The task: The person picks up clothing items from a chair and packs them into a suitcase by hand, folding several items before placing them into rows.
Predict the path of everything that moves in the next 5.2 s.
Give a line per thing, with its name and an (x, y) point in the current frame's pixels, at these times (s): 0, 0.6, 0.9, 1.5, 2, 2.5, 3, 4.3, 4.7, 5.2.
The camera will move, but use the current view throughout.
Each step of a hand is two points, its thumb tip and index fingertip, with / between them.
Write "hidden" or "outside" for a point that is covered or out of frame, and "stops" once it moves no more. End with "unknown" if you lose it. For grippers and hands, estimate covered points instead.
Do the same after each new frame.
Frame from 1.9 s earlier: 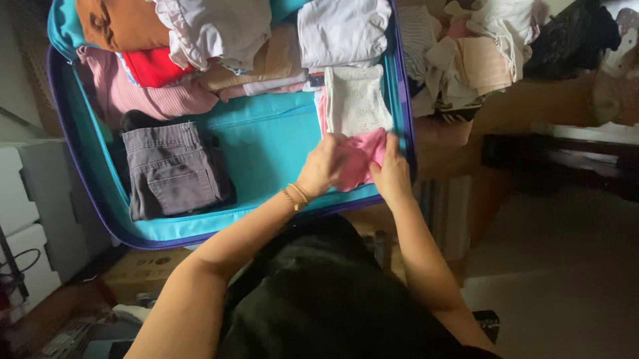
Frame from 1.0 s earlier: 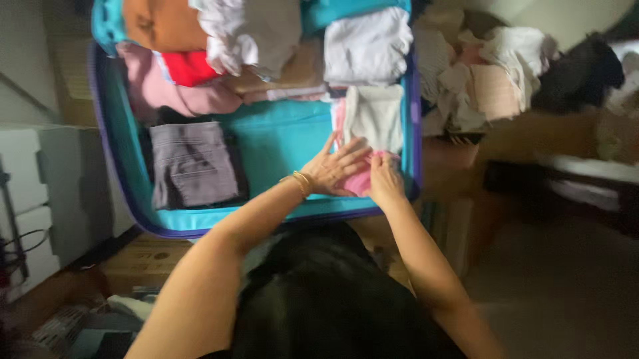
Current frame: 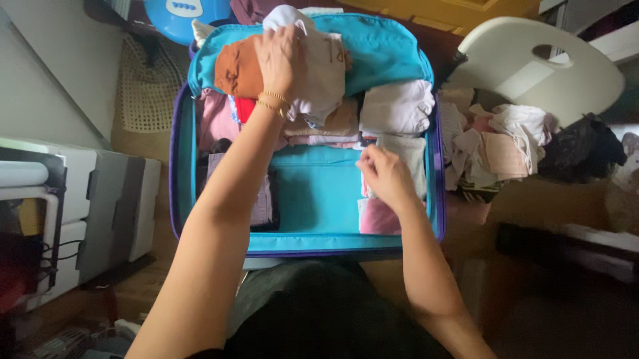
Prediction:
pale pink ruffled top: (319, 82) (338, 102) (350, 135) (326, 164) (327, 164) (332, 170) (342, 135) (294, 186) (297, 165) (290, 152)
white T-shirt: (292, 25) (286, 37) (292, 55) stops
left hand: (298, 42)/(292, 29) (306, 76)/(303, 69) (326, 140)/(307, 111) (321, 169)/(313, 132) (336, 159)/(330, 140) (312, 172)/(294, 144) (277, 135)/(276, 114) (258, 176)/(267, 164) (232, 127)/(232, 118) (216, 162)/(200, 153)
right hand: (360, 163)/(366, 161) (352, 91)/(347, 72) (366, 124)/(360, 118) (343, 153)/(349, 140) (339, 156)/(333, 150) (369, 150)/(368, 140) (399, 101)/(408, 101) (351, 207)/(339, 194) (385, 153)/(376, 141) (378, 155)/(390, 124)

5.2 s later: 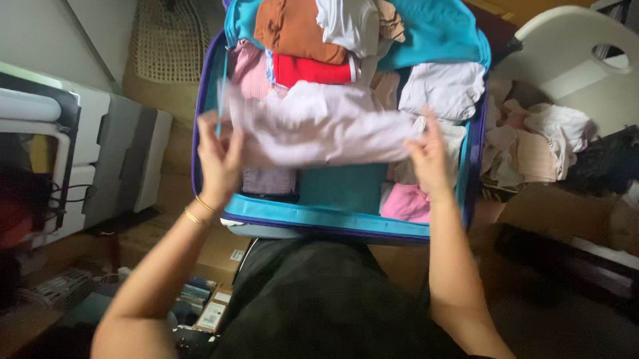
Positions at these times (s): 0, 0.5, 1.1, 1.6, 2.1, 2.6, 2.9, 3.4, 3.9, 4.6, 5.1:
pale pink ruffled top: (319, 128) (307, 161) (301, 162) (303, 169) (302, 167) (296, 165) (285, 165) (283, 164) (275, 159) (300, 154) (368, 189)
left hand: (240, 129)/(225, 117) (247, 176)/(245, 171) (263, 117)/(253, 109) (247, 169)/(251, 160) (318, 181)/(324, 156) (336, 179)/(341, 164) (319, 167)/(316, 155) (325, 162)/(311, 152) (311, 201)/(291, 158) (277, 196)/(283, 192) (359, 176)/(357, 170)
right hand: (405, 143)/(423, 111) (367, 177)/(363, 176) (354, 136)/(357, 131) (368, 170)/(361, 168) (351, 161)/(372, 144) (344, 161)/(360, 157) (336, 159)/(338, 161) (340, 168)/(340, 170) (313, 164)/(316, 147) (318, 156)/(322, 142) (361, 215)/(361, 203)

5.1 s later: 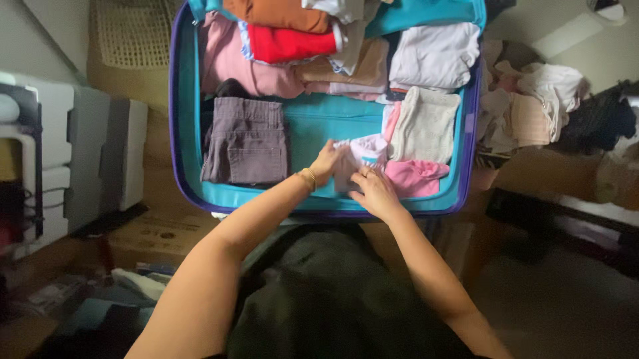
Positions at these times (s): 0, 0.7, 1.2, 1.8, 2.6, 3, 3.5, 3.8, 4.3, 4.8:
white T-shirt: (337, 8) (337, 8) outside outside (326, 92) (301, 99) (255, 91) (246, 93) (299, 62) (316, 80)
left hand: (349, 147)/(347, 141) (352, 114)/(341, 103) outside outside (291, 29)/(300, 41) (228, 84)/(212, 86) (188, 120)/(193, 114) (177, 133)/(176, 100) (164, 30)/(164, 27) (202, 42)/(201, 37)
right hand: (355, 188)/(354, 175) (353, 162)/(361, 142) (367, 128)/(378, 126) (402, 54)/(394, 42) (329, 118)/(330, 106) (371, 56)/(361, 48) (295, 146)/(299, 131) (332, 125)/(325, 117) (433, 47)/(441, 48) (420, 89)/(425, 58)

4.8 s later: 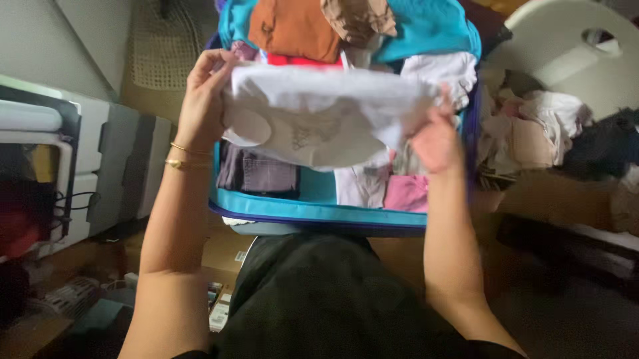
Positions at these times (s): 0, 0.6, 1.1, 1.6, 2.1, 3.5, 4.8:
white T-shirt: (324, 112) (310, 102) (283, 163) (283, 169) (278, 169) (271, 188) (223, 180)
left hand: (230, 76)/(231, 72) (215, 111)/(212, 81) (217, 212)/(222, 195) (225, 131)/(224, 111) (203, 146)/(204, 143) (328, 214)/(332, 193) (246, 204)/(244, 193)
right hand: (417, 125)/(423, 99) (418, 128)/(422, 105) (372, 207)/(359, 199) (344, 143)/(347, 132) (359, 151)/(353, 141) (348, 172)/(349, 169) (251, 188)/(252, 171)

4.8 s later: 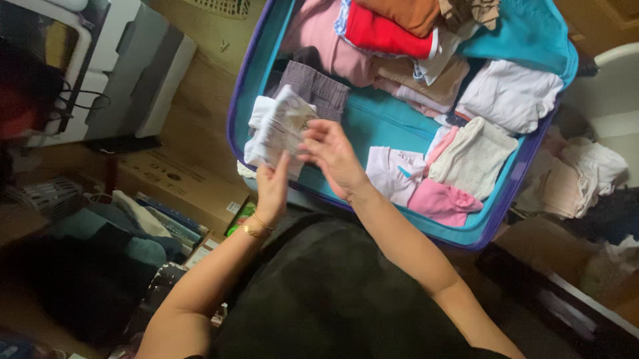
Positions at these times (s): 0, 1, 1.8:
white T-shirt: (280, 128) (399, 164) (418, 112)
left hand: (296, 160)/(294, 147) (387, 164)/(370, 150) (425, 88)/(419, 87)
right hand: (312, 146)/(313, 127) (408, 180)/(413, 172) (437, 113)/(453, 109)

